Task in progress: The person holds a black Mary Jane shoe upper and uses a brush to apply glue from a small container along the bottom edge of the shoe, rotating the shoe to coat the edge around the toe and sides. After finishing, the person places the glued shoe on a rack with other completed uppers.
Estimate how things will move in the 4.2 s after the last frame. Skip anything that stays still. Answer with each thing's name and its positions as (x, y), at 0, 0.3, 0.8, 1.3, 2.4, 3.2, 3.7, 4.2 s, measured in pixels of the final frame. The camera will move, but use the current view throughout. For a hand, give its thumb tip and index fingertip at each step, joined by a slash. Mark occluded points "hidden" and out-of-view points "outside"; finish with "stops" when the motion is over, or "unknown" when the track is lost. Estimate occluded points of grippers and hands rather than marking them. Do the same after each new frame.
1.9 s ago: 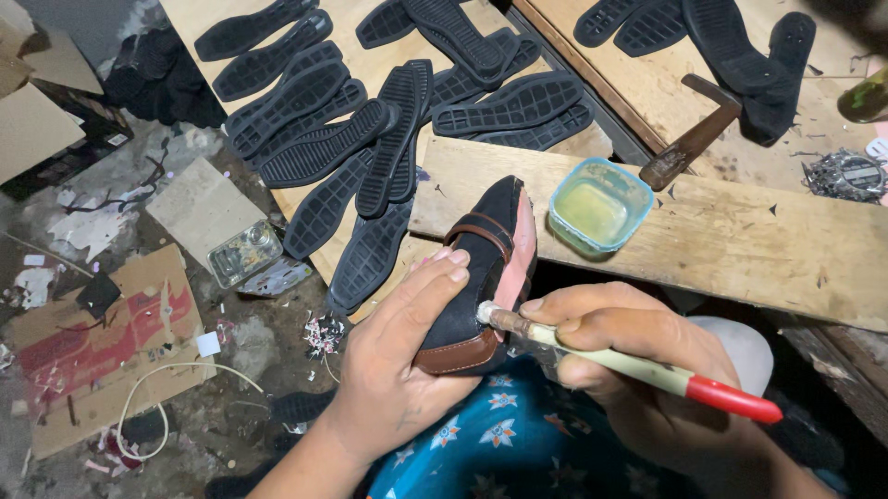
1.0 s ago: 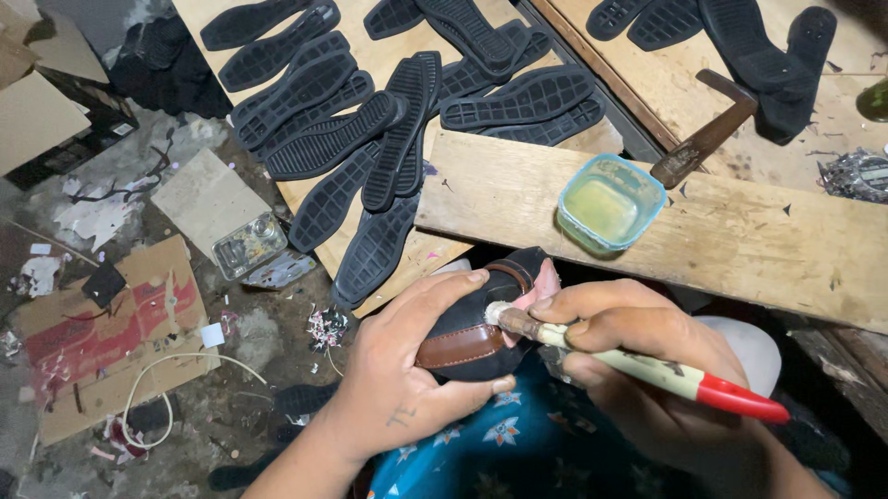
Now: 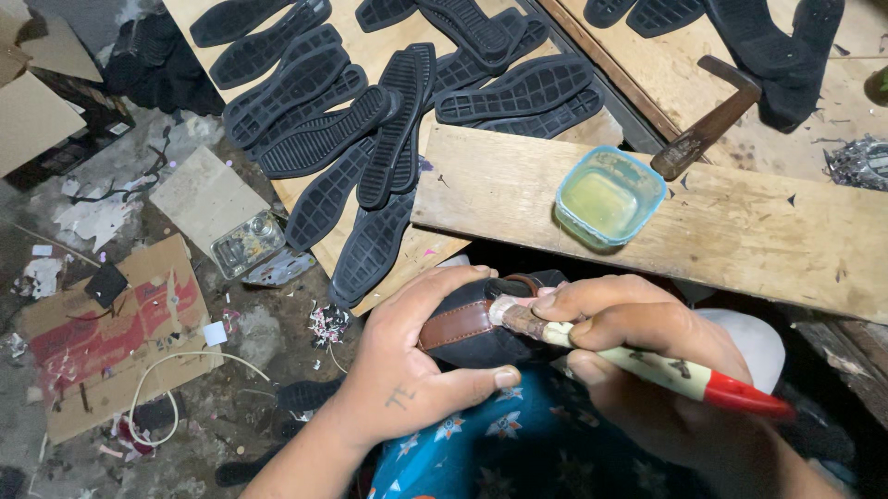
black shoe upper with brown strap: (479, 322) (476, 319) (479, 318) (486, 321) (498, 333) (501, 337) (500, 337) (459, 320)
cream brush with red tip: (638, 363) (637, 365) (634, 364) (633, 359) (635, 330) (625, 329) (630, 335) (758, 250)
left hand: (505, 381)/(483, 274) (508, 375)/(487, 273) (511, 373)/(495, 275) (511, 371)/(505, 288) (499, 355)/(505, 294) (493, 352)/(516, 298) (489, 349)/(503, 304) (406, 227)/(473, 232)
right hand: (580, 362)/(590, 336) (579, 364)/(590, 338) (574, 360)/(585, 337) (578, 351)/(589, 332) (583, 333)/(589, 314) (585, 341)/(584, 322) (591, 341)/(587, 325) (730, 250)/(717, 239)

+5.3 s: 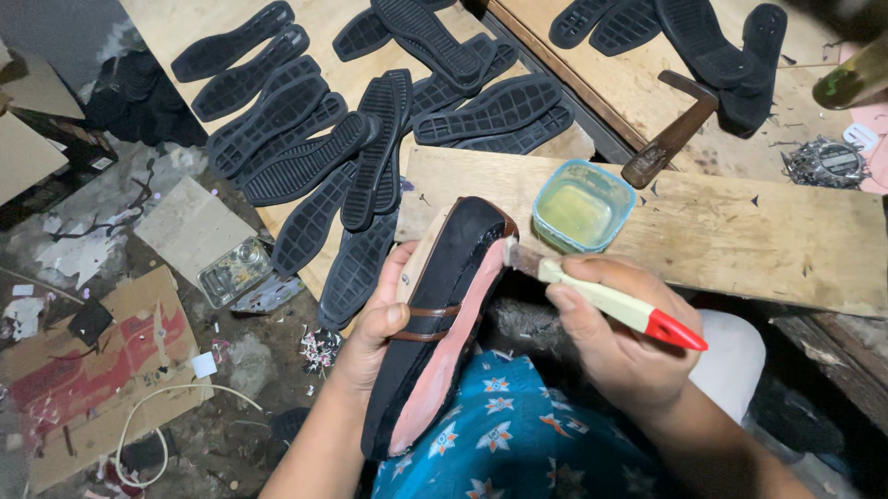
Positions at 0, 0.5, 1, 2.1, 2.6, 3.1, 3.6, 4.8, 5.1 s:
cream brush with red tip: (605, 298) (607, 302) (594, 313) (577, 323) (567, 330) (553, 336) (562, 326) (528, 366) (543, 352)
left hand: (410, 308)/(434, 239) (411, 329)/(420, 243) (414, 332)/(415, 244) (415, 335)/(411, 246) (415, 334)/(408, 248) (409, 328)/(412, 248) (412, 328)/(418, 250) (416, 316)/(416, 251) (418, 312)/(419, 248)
right hand: (559, 294)/(576, 267) (561, 295)/(581, 269) (545, 305)/(567, 278) (536, 311)/(557, 284) (526, 320)/(548, 293) (518, 326)/(530, 303) (523, 312)/(542, 291) (510, 373)/(502, 344) (518, 360)/(515, 337)

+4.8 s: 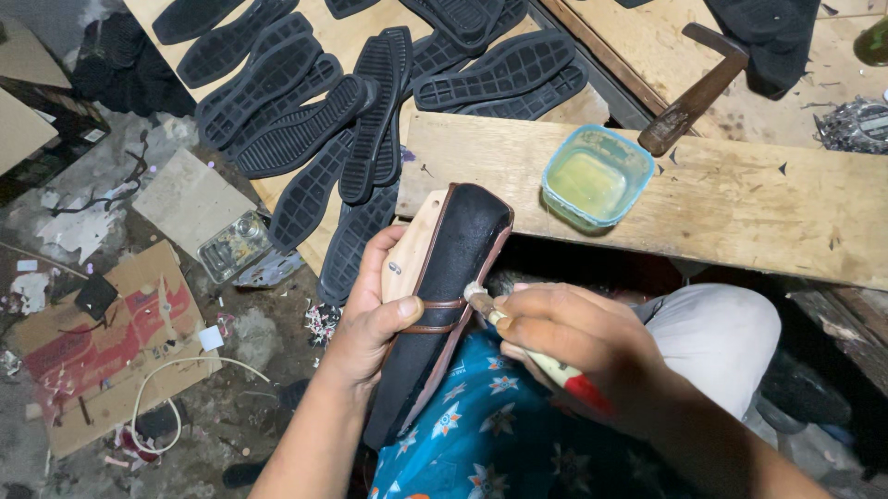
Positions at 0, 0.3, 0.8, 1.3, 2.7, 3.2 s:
black shoe upper with brown strap: (437, 305) (439, 304) (448, 266) (471, 267) (427, 314) (430, 304)
cream brush with red tip: (538, 352) (555, 339) (553, 357) (605, 315) (728, 195) (686, 194)
left hand: (418, 300)/(417, 228) (420, 296)/(421, 225) (406, 211)/(471, 205) (431, 206)/(494, 198) (447, 260)/(487, 273) (417, 279)/(475, 288)
right hand: (519, 358)/(511, 329) (529, 347)/(526, 323) (513, 366)/(514, 336) (560, 303)/(564, 278) (700, 196)/(721, 177) (673, 199)/(710, 176)

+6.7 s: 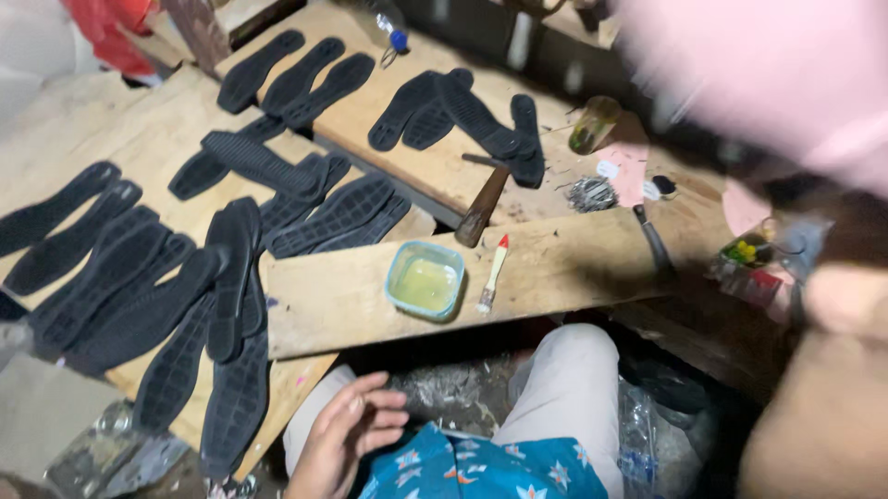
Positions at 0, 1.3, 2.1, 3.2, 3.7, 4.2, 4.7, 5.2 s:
black shoe upper with brown strap: hidden (322, 428) (350, 416) (355, 415) (349, 413) (347, 414) (343, 415) (336, 415)
cream brush with red tip: (494, 272) (412, 274) (502, 321) (473, 362) (461, 375) (466, 370) (456, 383) (450, 392)
left hand: (357, 398)/(383, 377) (264, 429)/(343, 394) (308, 430)/(346, 354) (325, 438)/(326, 350) (315, 431)/(323, 348) (314, 432)/(326, 350) (309, 430)/(323, 351) (307, 433)/(310, 351)
right hand: (829, 193)/outside (406, 281)/(415, 266) (492, 328)/(492, 304) (452, 366)/(458, 342) (442, 383)/(445, 358) (450, 379)/(451, 353) (439, 391)/(437, 366) (434, 404)/(432, 377)

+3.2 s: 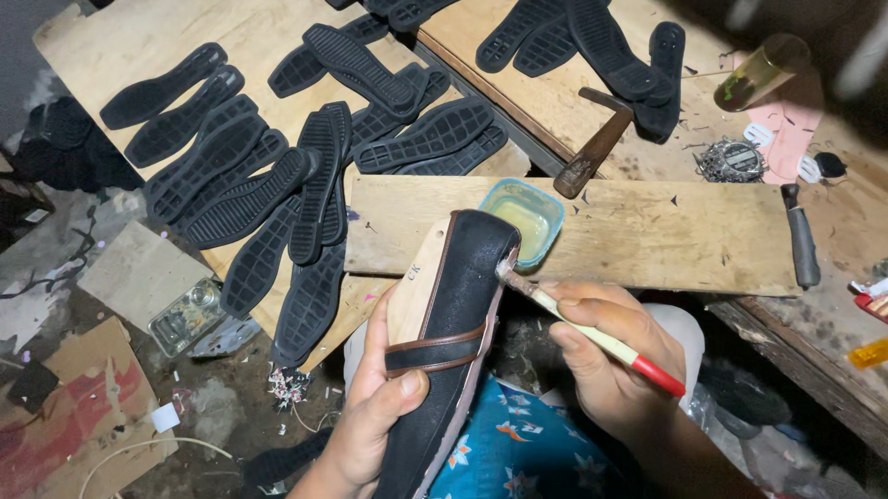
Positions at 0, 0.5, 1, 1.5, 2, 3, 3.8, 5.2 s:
black shoe upper with brown strap: (444, 353) (439, 351) (436, 351) (432, 350) (423, 348) (432, 340) (429, 339) (440, 346)
cream brush with red tip: (591, 331) (571, 342) (579, 338) (564, 349) (555, 357) (559, 365) (526, 382) (551, 299)
left hand: (417, 373)/(418, 278) (409, 364)/(416, 276) (407, 364)/(417, 279) (402, 361)/(415, 278) (399, 362)/(400, 275) (401, 350)/(410, 278) (403, 340)/(405, 277) (394, 331)/(435, 313)
right hand: (558, 329)/(573, 305) (541, 344)/(552, 318) (553, 342)/(563, 315) (537, 351)/(544, 325) (530, 364)/(535, 336) (527, 371)/(540, 343) (495, 388)/(505, 358) (545, 317)/(541, 292)

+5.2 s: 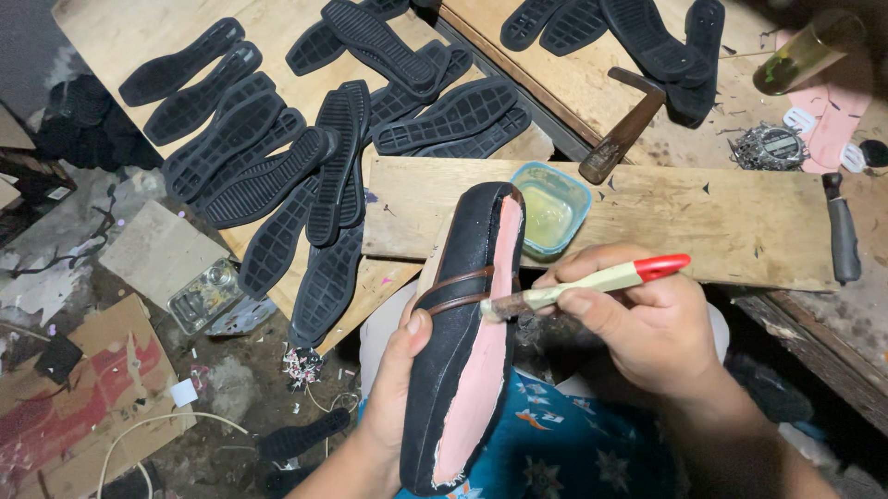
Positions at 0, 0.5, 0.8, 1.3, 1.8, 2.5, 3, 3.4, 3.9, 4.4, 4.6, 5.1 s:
black shoe upper with brown strap: (465, 333) (453, 308) (451, 307) (461, 319) (451, 304) (448, 297) (444, 291) (442, 292) (437, 283) (447, 288) (443, 286) (436, 286)
cream brush with red tip: (586, 287) (587, 327) (580, 331) (581, 326) (574, 332) (580, 339) (578, 347) (574, 358) (577, 402) (576, 349) (574, 361) (572, 378)
left hand: (419, 315)/(459, 298) (432, 319)/(425, 257) (435, 320)/(425, 259) (427, 310)/(451, 269) (431, 314)/(430, 259) (434, 313)/(430, 258) (430, 306)/(427, 254) (430, 299)/(419, 252) (436, 301)/(419, 250) (444, 302)/(429, 250) (443, 300)/(425, 246) (439, 291)/(421, 249)
right hand: (577, 305)/(574, 280) (557, 333)/(570, 305) (545, 340)/(563, 311) (554, 331)/(567, 308) (549, 339)/(561, 312) (554, 343)/(564, 314) (551, 354)/(561, 328) (549, 369)/(558, 340) (526, 406)/(537, 368) (521, 343)/(528, 313) (521, 356)/(529, 326) (518, 374)/(526, 341)

